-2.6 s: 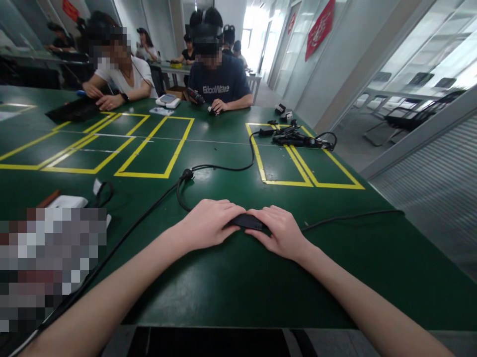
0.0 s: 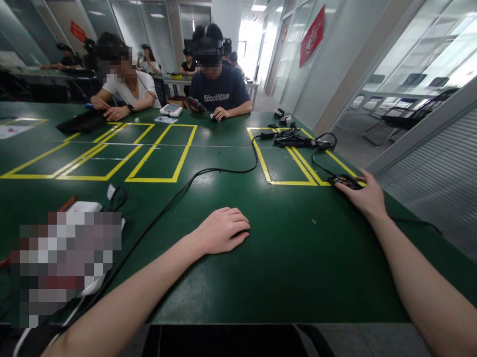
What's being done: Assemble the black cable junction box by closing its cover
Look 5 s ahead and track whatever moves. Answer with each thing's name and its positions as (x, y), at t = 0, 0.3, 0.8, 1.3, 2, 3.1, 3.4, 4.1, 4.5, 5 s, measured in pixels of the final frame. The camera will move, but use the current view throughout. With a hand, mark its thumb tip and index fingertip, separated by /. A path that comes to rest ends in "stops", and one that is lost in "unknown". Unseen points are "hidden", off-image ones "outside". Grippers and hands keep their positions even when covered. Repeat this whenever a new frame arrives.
black junction box cover: hidden (357, 177) (320, 181) (241, 223) (242, 204) (232, 205) stops
black junction box base: hidden (339, 184) (309, 186) (235, 236) (242, 247) (241, 243) stops
circuit board with black power cable: hidden (357, 182) (320, 185) (244, 231) (242, 222) (237, 222) (236, 222) (236, 222) (236, 220) (235, 235)
left hand: (248, 234)/(249, 233) (248, 235)/(248, 233) (247, 232)/(248, 229) (245, 242)/(245, 220) (239, 234)/(240, 203) (223, 225)/(219, 227) (223, 224)/(219, 225) (224, 222)/(217, 224) (220, 218)/(212, 222) (216, 235)/(213, 236)

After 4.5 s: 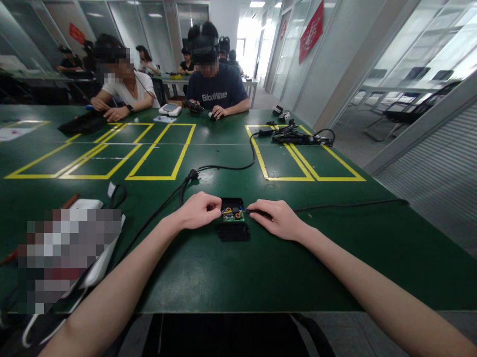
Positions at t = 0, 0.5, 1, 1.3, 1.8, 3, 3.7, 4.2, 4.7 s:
black junction box cover: (232, 202) (232, 202) (232, 202) (232, 202) (232, 202) (234, 211) (237, 223) (241, 220) (238, 217)
black junction box base: (233, 233) (233, 233) (235, 233) (236, 234) (235, 230) (235, 230) (237, 231) (242, 227) (239, 223)
circuit board with black power cable: (234, 215) (233, 230) (235, 228) (236, 229) (235, 225) (235, 225) hidden hidden hidden
left hand: (219, 214)/(211, 217) (215, 230)/(212, 231) (222, 232)/(218, 229) (225, 232)/(220, 230) (223, 228)/(217, 228) (228, 205)/(225, 210) (235, 225)/(233, 219) (231, 227)/(237, 218) (239, 228)/(237, 217)
right hand: (250, 216)/(246, 214) (249, 228)/(246, 229) (249, 226)/(249, 228) (247, 240)/(254, 231) (244, 235)/(249, 230) (249, 215)/(244, 211) (246, 235)/(246, 223) (239, 229)/(245, 222) (241, 227)/(240, 216)

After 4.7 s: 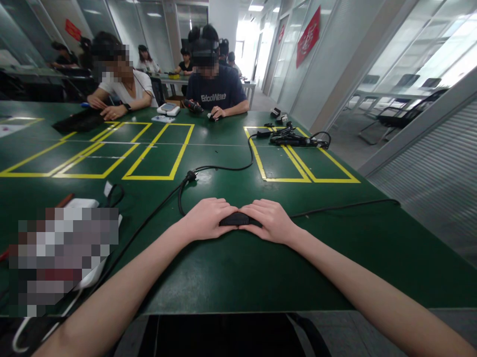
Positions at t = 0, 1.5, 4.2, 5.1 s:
black junction box cover: (237, 217) (287, 178) (314, 181) (245, 208)
black junction box base: (237, 223) (285, 183) (302, 186) (248, 246)
circuit board with black power cable: hidden hidden (316, 186) (252, 224)
left hand: (237, 229)/(236, 217) (242, 219)/(252, 206) (242, 227)/(245, 226) (247, 247)/(244, 212)
right hand: (240, 228)/(238, 217) (282, 182)/(289, 185) (305, 187)/(309, 183) (249, 233)/(246, 213)

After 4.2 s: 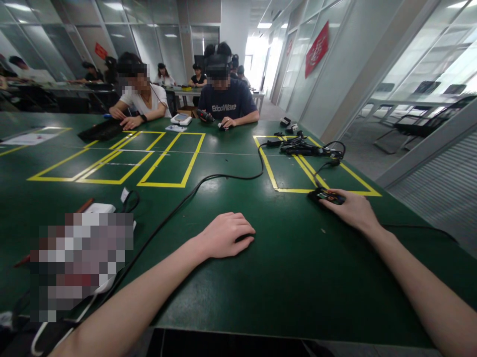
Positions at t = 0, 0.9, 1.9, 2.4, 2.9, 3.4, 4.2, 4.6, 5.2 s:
black junction box cover: (329, 192) (256, 218) (251, 217) (248, 213) (247, 209) stops
black junction box base: (316, 197) (262, 260) (262, 260) (256, 255) (252, 251) (251, 244) (251, 244) (251, 240) (250, 240)
circuit board with black power cable: (330, 197) (264, 235) (254, 236) (251, 229) (250, 229) (248, 222) (250, 236) stops
left hand: (253, 239)/(255, 237) (258, 260)/(255, 223) (242, 233)/(245, 226) (242, 227)/(240, 216) (243, 227)/(238, 212) (240, 221)/(233, 223) (245, 242)/(236, 240) (244, 238)/(237, 236) (237, 241)/(235, 239)
right hand: (319, 198)/(323, 194) (260, 245)/(256, 224) (258, 248)/(251, 223) (259, 251)/(249, 218) (266, 261)/(257, 243) (270, 226)/(263, 223) (269, 239)/(262, 236) (266, 239)/(261, 236) (266, 236)/(258, 233)

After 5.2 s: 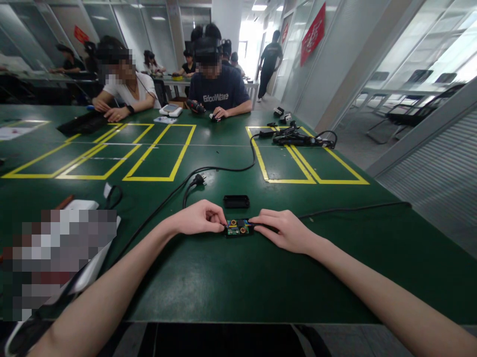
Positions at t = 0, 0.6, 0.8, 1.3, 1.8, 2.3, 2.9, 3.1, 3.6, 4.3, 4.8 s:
black junction box cover: (236, 201) (236, 201) (236, 201) (236, 201) (237, 201) (240, 206) (239, 207) (239, 207) (239, 210) (240, 220) (241, 216)
black junction box base: (239, 232) (240, 231) (240, 231) (240, 231) (239, 223) (239, 223) (239, 223) (239, 223) (239, 223) (240, 227) (242, 222)
left hand: (226, 234)/(224, 232) (226, 229)/(224, 228) (227, 228)/(226, 228) (224, 225)/(224, 229) (224, 212)/(225, 201) (227, 210)/(228, 206) (225, 211)/(225, 206) (225, 211)/(225, 206) (222, 213)/(227, 209) (230, 232)/(237, 217) (233, 224)/(236, 215)
right hand: (255, 228)/(248, 225) (256, 226)/(248, 227) (256, 226)/(248, 228) (252, 233)/(250, 228) (246, 204)/(246, 196) (251, 209)/(248, 202) (249, 211)/(246, 204) (249, 210)/(246, 203) (248, 214)/(246, 209) (247, 228)/(242, 218) (242, 227)/(237, 214)

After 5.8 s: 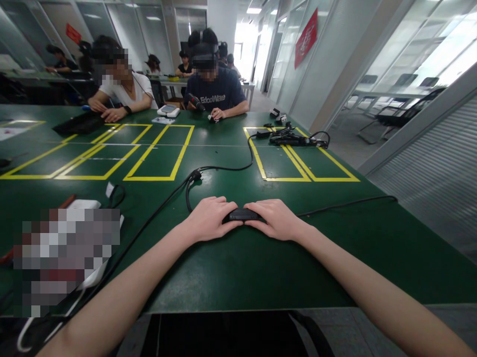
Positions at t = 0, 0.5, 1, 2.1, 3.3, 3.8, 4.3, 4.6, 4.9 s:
black junction box cover: (243, 213) (239, 219) (236, 215) hidden (339, 173) (345, 173) (311, 179) (251, 206) (250, 206)
black junction box base: (243, 219) (239, 226) (237, 221) hidden (332, 182) (332, 183) (300, 185) (254, 236) (252, 245)
circuit board with black power cable: hidden hidden hidden hidden (337, 180) (347, 176) (311, 183) (257, 220) (257, 219)
left hand: (242, 223)/(234, 216) (249, 226)/(236, 222) (243, 222)/(236, 217) (243, 217)/(246, 210) (246, 224)/(247, 221) (244, 220)/(244, 220) (244, 220)/(245, 220) (248, 237)/(251, 211) (247, 241)/(251, 214)

